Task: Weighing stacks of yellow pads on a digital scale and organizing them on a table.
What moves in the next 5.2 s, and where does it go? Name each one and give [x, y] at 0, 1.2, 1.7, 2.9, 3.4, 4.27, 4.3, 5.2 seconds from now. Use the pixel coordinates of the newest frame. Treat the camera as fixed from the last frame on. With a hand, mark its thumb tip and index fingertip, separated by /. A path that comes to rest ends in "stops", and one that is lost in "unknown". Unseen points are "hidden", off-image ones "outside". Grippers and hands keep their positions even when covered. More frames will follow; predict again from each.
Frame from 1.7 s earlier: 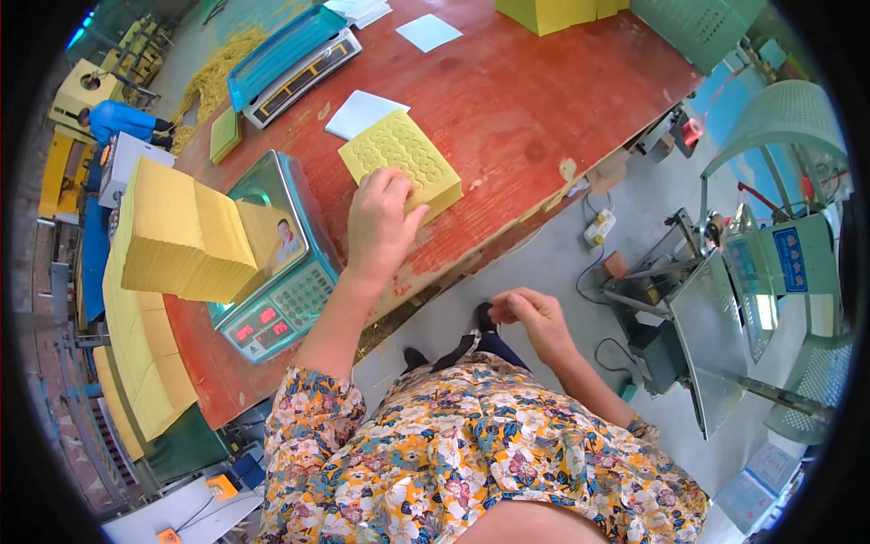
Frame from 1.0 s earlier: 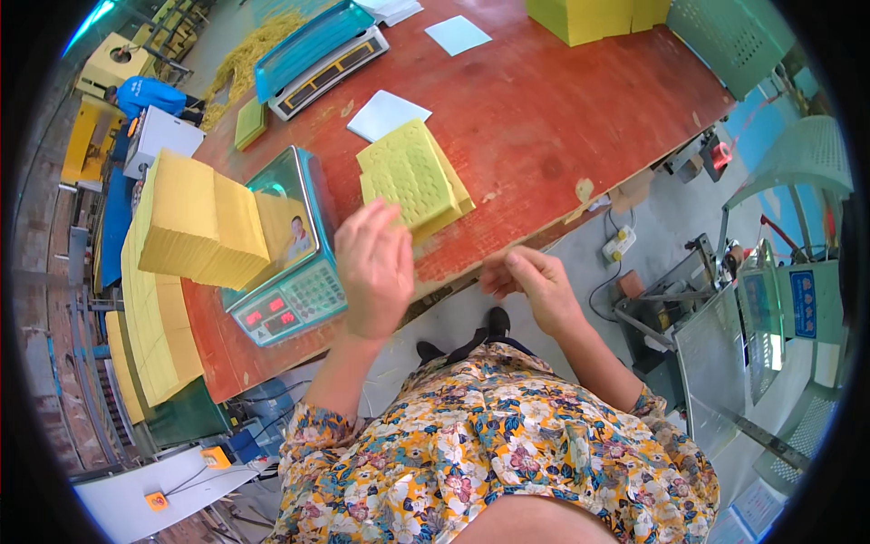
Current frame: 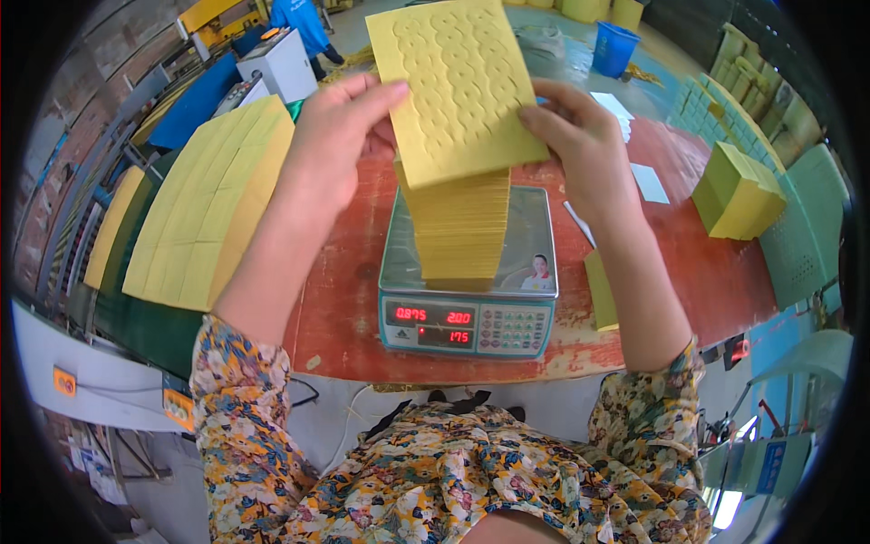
tall stack of yellow pads: [459, 220] [459, 220] [459, 220] [459, 220] [435, 209] [581, 183] [606, 180] [700, 198]
embossed yellow top sheet: [455, 88] [438, 117] [436, 122] [436, 122] hidden hidden hidden hidden
left hand: [397, 84]/[402, 104] [403, 107]/[396, 131] [315, 181]/[328, 201] [324, 126]/[352, 146] [409, 148]/[423, 168] [483, 134]/[492, 142] [522, 131]/[522, 137] [701, 168]/[692, 183]
right hand: [524, 113]/[514, 101] [484, 123]/[491, 104] [553, 171]/[540, 160] [532, 206]/[518, 197] [490, 198]/[475, 195] [632, 276]/[602, 266] [657, 263]/[628, 254] [698, 254]/[696, 256]

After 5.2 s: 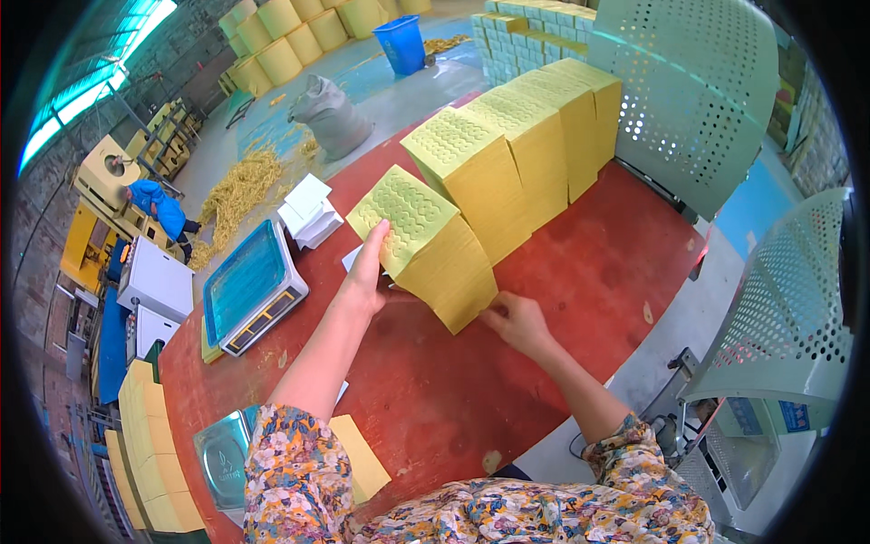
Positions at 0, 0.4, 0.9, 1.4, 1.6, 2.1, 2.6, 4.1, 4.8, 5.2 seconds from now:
tall stack of yellow pads: [424, 248] [409, 224] stops
stack of yellow pads: hidden hidden hidden [182, 508] [182, 508] [182, 508] [182, 508] [182, 508] [182, 508] [211, 491]
left hand: [383, 220]/[408, 229] [374, 194]/[398, 208] [357, 201]/[382, 216] [238, 492]/[244, 459] [211, 531]/[213, 514] [178, 513]/[175, 511] outside outside outside [203, 498]/[184, 488]
right hand: [484, 307]/[490, 303] [449, 288]/[459, 286] [453, 296]/[457, 292] [294, 494]/[291, 495] [258, 537]/[257, 539] [222, 541]/outside [242, 538]/[241, 538] outside outside outside

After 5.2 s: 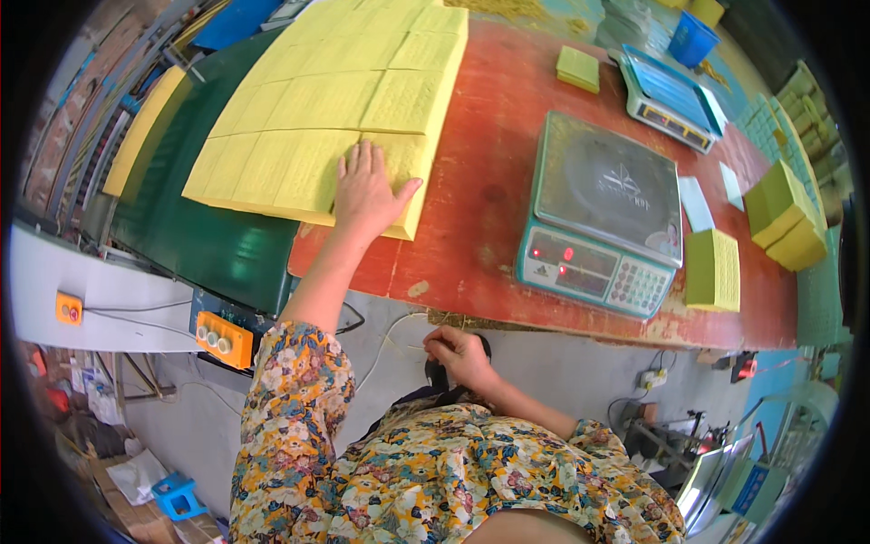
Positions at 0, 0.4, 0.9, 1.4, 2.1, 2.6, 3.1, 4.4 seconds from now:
stack of yellow pads: [383, 184] [429, 289] [577, 198] [632, 168] stops
stack of yellow pads: [405, 102] [405, 102] [405, 102] [405, 102] [445, 157] [417, 273] [402, 303] [655, 118]
left hand: [413, 182]/[373, 146] [440, 320]/[421, 249] [497, 197]/[549, 187] [561, 179]/[586, 195] [437, 182]/[438, 133] [364, 322]/[353, 301] [371, 323]/[372, 297] [641, 68]/[626, 89]
right hand: [430, 346]/[427, 344] [446, 348]/[436, 319] [627, 282]/[641, 223] [644, 186]/[656, 146] [573, 264]/[587, 205] [453, 285]/[459, 246] [446, 321]/[458, 285] [671, 135]/[655, 138]

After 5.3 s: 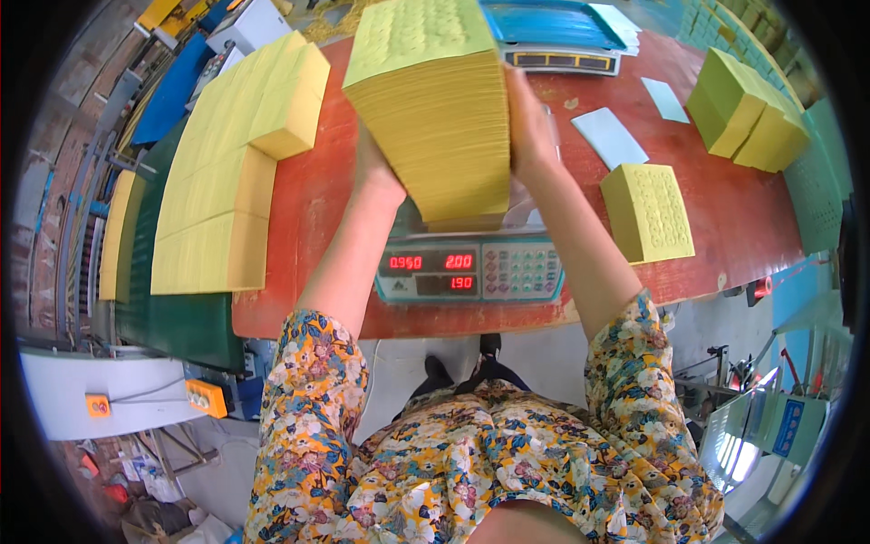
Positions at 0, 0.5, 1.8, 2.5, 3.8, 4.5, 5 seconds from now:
embossed yellow top sheet: hidden hidden hidden hidden outside [427, 22] [421, 25]
left hand: [369, 103]/[394, 97] [321, 321]/[336, 320] [648, 253]/[653, 234] [646, 251]/[651, 240] [338, 4]/[354, 26] [359, 35]/[358, 59] [360, 41]/[366, 66]
right hand: [515, 74]/[493, 69] [543, 347]/[531, 337] [658, 329]/[648, 321] [659, 311]/[647, 305] outside [481, 21]/[492, 2] [483, 22]/[482, 9]

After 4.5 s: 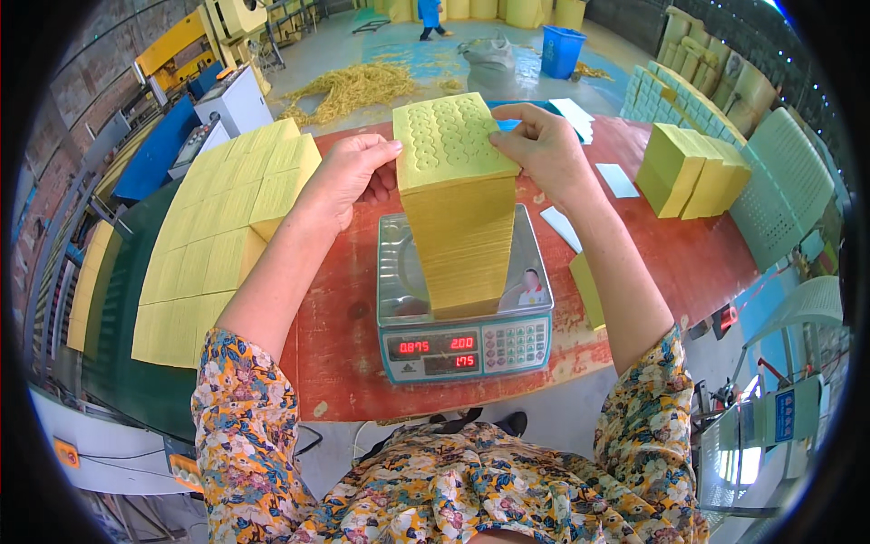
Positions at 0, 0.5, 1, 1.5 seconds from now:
left hand: [398, 143]/[395, 165] [397, 148]/[400, 172] [373, 147]/[387, 165] [283, 228]/[301, 228]
right hand: [495, 142]/[499, 122] [498, 143]/[494, 130] [520, 131]/[510, 125] [564, 249]/[551, 238]

